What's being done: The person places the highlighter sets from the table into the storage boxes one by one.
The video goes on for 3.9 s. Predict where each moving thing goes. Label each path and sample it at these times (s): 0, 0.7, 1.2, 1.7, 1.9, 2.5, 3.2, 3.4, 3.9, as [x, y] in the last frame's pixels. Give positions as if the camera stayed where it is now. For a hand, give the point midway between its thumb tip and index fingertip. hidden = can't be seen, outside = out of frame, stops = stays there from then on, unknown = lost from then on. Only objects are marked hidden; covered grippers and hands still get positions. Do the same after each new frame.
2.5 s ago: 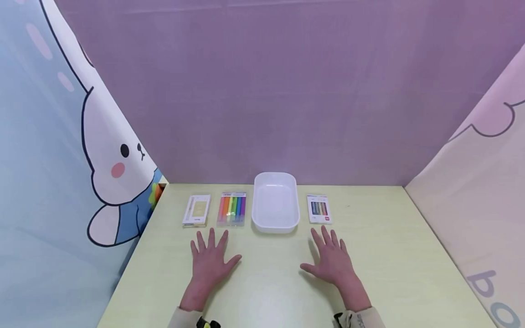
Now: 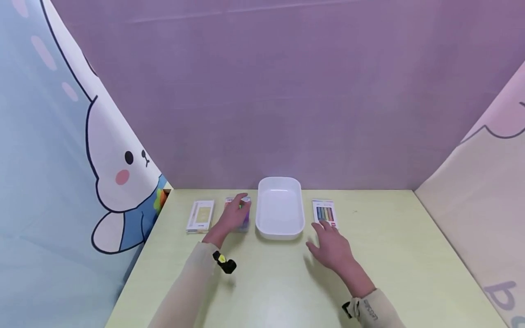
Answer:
white highlighter box with striped picture: [325, 213] [325, 213] [325, 213] [325, 213] [325, 213] [325, 213] [321, 212] [319, 208] [314, 188]
left hand: [247, 197] [251, 189] [260, 194] stops
right hand: [309, 234] [308, 237] [311, 234] [313, 227] [317, 218] [321, 213] [320, 213] [318, 210] [311, 189]

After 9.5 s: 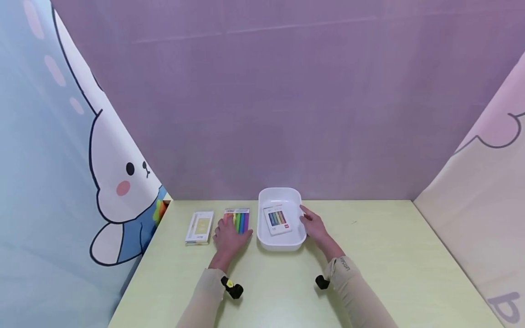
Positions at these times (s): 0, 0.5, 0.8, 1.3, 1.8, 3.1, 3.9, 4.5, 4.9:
clear pack of rainbow highlighters: [237, 223] [237, 223] [237, 223] [236, 222] [235, 223] [238, 219] [250, 216] [262, 214] [270, 212]
left hand: [239, 224] [239, 226] [238, 227] [236, 225] [235, 225] [237, 220] [249, 216] [261, 215] [269, 213]

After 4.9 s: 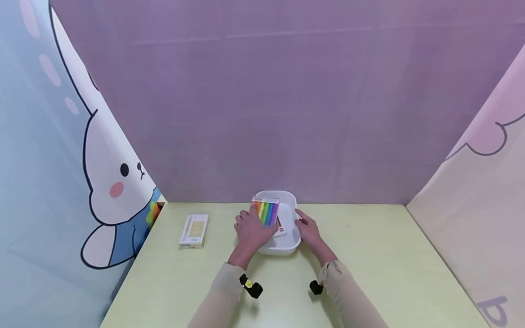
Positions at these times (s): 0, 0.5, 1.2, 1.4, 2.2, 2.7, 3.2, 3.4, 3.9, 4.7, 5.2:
clear pack of rainbow highlighters: [265, 215] [274, 212] [277, 222] [274, 225] stops
left hand: [264, 215] [273, 212] [274, 213] [269, 215] [252, 219] [242, 223] [232, 225] [225, 224] [207, 225] [196, 229] [195, 230]

